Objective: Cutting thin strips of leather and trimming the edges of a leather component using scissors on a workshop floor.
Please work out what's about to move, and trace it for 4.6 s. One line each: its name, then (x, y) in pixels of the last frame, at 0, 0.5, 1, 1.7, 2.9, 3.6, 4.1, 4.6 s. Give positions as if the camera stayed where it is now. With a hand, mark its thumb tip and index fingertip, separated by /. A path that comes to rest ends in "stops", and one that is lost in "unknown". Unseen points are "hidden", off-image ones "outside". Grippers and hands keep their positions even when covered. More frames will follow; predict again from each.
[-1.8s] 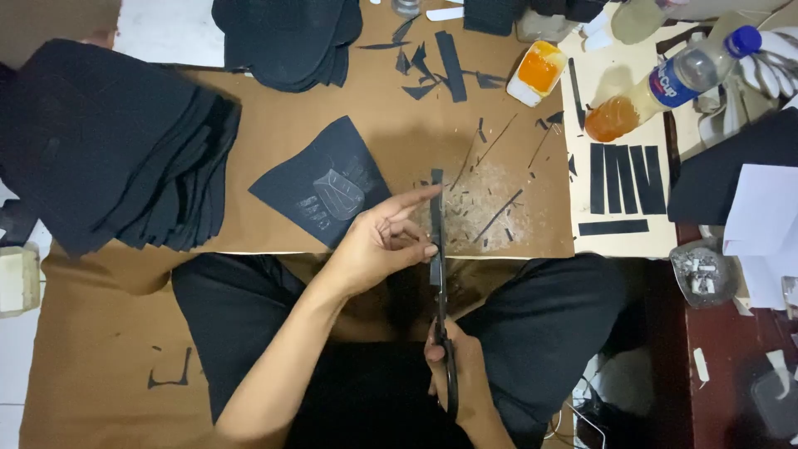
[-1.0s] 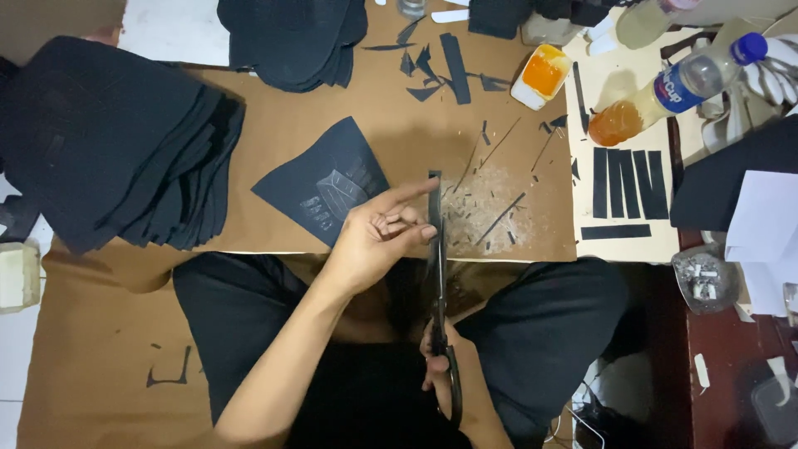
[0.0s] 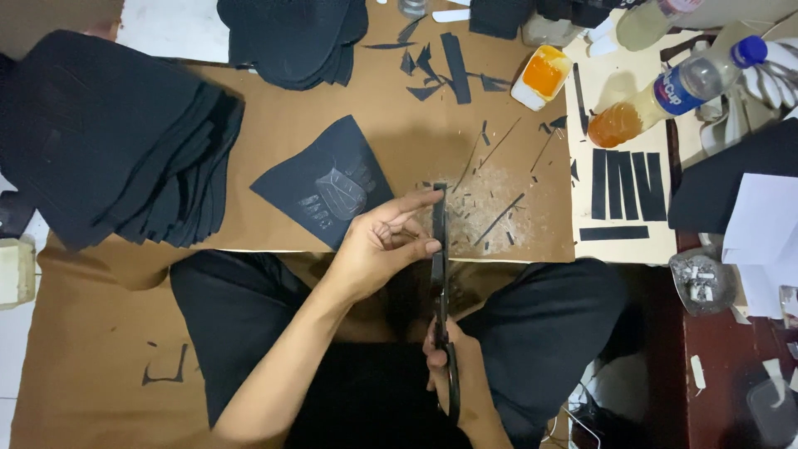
black metal scissors: (444, 312) (441, 311) (442, 312) (439, 310) (444, 312) (500, 270) (456, 280) (472, 268)
left hand: (437, 247)/(440, 196) (437, 249)/(443, 195) (440, 243)/(448, 195) (429, 236)/(429, 205) (439, 243)/(440, 211) (437, 240)/(443, 206) (445, 206)/(454, 184) (455, 214)/(461, 187)
right hand: (431, 351)/(427, 350) (419, 342)/(428, 355) (424, 342)/(425, 350) (429, 344)/(420, 334) (434, 345)/(430, 348) (483, 294)/(470, 311) (470, 318)/(430, 319) (474, 301)/(457, 309)

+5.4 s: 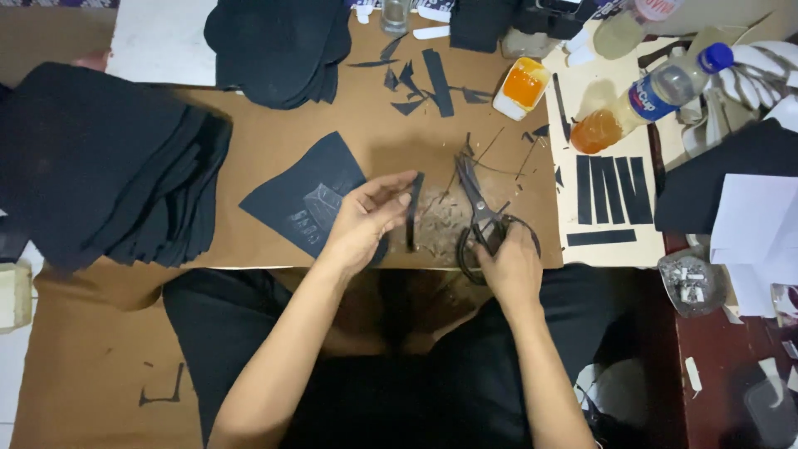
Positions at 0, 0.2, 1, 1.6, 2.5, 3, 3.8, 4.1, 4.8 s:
rounded black leather component with raised pattern: (315, 203) (315, 203) (315, 203) (315, 203) (336, 206) (333, 210) (348, 204) stops
thin black leather strip: (413, 212) (415, 215) (397, 242) (396, 282) (434, 295) (430, 270) (391, 225) stops
left hand: (415, 198)/(410, 174) (401, 200)/(401, 177) (367, 235)/(374, 206) (386, 275)/(385, 262) (307, 201)/(288, 187) (340, 234)/(330, 242) (355, 247)/(358, 227) (358, 250)/(359, 227) (359, 251)/(366, 228)
right hand: (475, 246)/(507, 232) (479, 242)/(521, 220) (406, 252)/(417, 225) (392, 293)/(398, 285) (433, 306)/(434, 292) (423, 274)/(428, 263) (389, 224)/(391, 215) (383, 224)/(385, 215) (383, 224)/(381, 217)

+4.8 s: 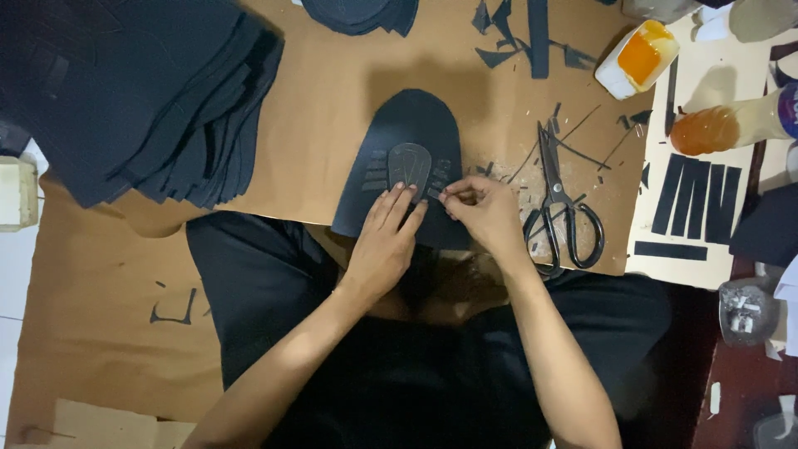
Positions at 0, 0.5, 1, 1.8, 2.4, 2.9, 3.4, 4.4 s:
black metal scissors: (557, 196) (557, 196) (557, 196) (557, 196) (557, 196) (557, 196) (554, 198) (480, 272)
thin black leather strip: (438, 195) (438, 194) (445, 198) (446, 197) (448, 198) (466, 207) (464, 205) (464, 201)
left hand: (413, 225)/(427, 202) (414, 228)/(430, 196) (413, 228)/(429, 196) (416, 228)/(431, 194) (421, 229)/(439, 198) (419, 229)/(446, 200) (388, 183)/(346, 136) (431, 225)/(438, 196)
right hand: (445, 200)/(443, 191) (446, 198)/(443, 192) (457, 206)/(460, 196) (458, 206)/(458, 196) (462, 204)/(463, 196) (516, 212)/(538, 202) (547, 247)/(572, 229) (469, 284)/(478, 310)

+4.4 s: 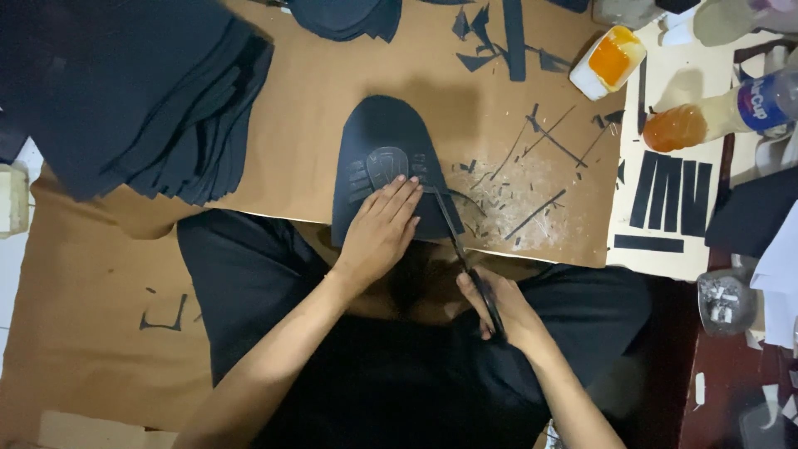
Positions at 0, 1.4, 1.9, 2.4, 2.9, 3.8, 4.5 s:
black metal scissors: (465, 262) (547, 203) (541, 200) stops
thin black leather strip: (449, 195) (481, 188) (481, 188) (480, 186) (436, 216) (425, 174) (425, 174)
left hand: (417, 218)/(423, 189) (442, 227)/(438, 190) (442, 240)/(452, 205) (400, 216)/(408, 193) (421, 210)/(428, 214) (413, 174)/(407, 175) (413, 176)/(402, 174)
right hand: (454, 272)/(464, 299) (537, 233)/(571, 224) (483, 193)/(498, 171) (473, 185)/(486, 179) (440, 216)/(466, 201) (438, 180)/(450, 171) (437, 184)/(450, 176)

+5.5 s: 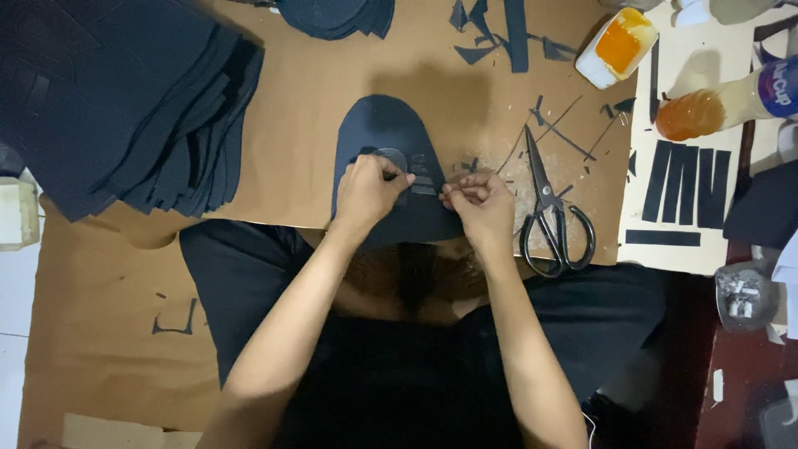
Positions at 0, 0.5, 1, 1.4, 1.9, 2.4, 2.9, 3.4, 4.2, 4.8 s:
black metal scissors: (545, 198) (545, 198) (545, 198) (545, 198) (545, 198) (545, 198) (545, 198) (545, 202) (425, 267) (415, 260)
left hand: (409, 176)/(405, 179) (407, 175)/(404, 177) (409, 175)/(404, 178) (408, 176)/(402, 180) (401, 169)/(392, 183) (406, 173)/(394, 183) (403, 174)/(396, 189) (402, 175)/(392, 183) (400, 173)/(388, 186) (400, 172)/(387, 179)
right hand: (449, 187)/(461, 182) (449, 186)/(462, 181) (439, 181)/(457, 178) (431, 178)/(452, 177) (431, 179)/(452, 177) (432, 179)/(452, 177) (421, 173)/(444, 176) (534, 242)/(569, 233) (421, 282)/(407, 311) (413, 265)/(400, 304)

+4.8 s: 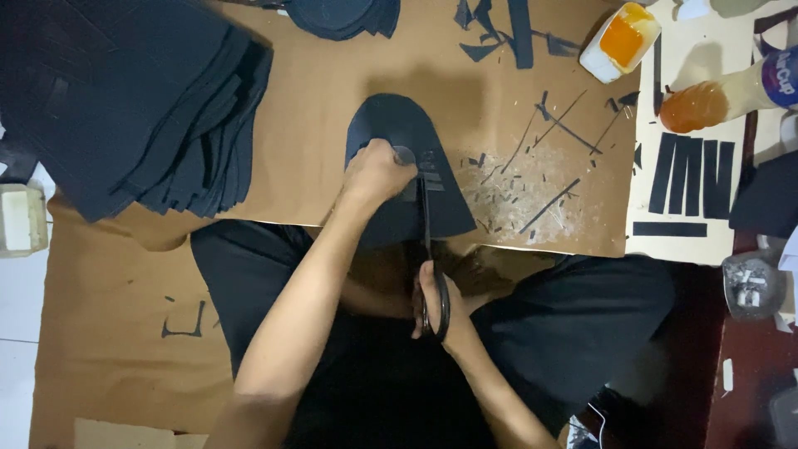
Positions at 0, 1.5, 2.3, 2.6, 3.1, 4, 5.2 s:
black metal scissors: (428, 254) (543, 190) stops
thin black leather strip: (428, 176) (422, 175) (403, 155) (413, 167) (449, 202) (427, 165) (430, 165)
left hand: (411, 168)/(397, 175) (418, 174)/(384, 156) (398, 149)/(394, 152) (406, 168)/(414, 167) (449, 211)/(445, 197) (400, 185)/(410, 174) (407, 191)/(423, 167)
right hand: (426, 259)/(414, 299) (542, 212)/(584, 208) (438, 178)/(464, 169) (454, 165)/(470, 157) (454, 179)/(477, 151) (437, 167)/(442, 157) (438, 168)/(440, 158)

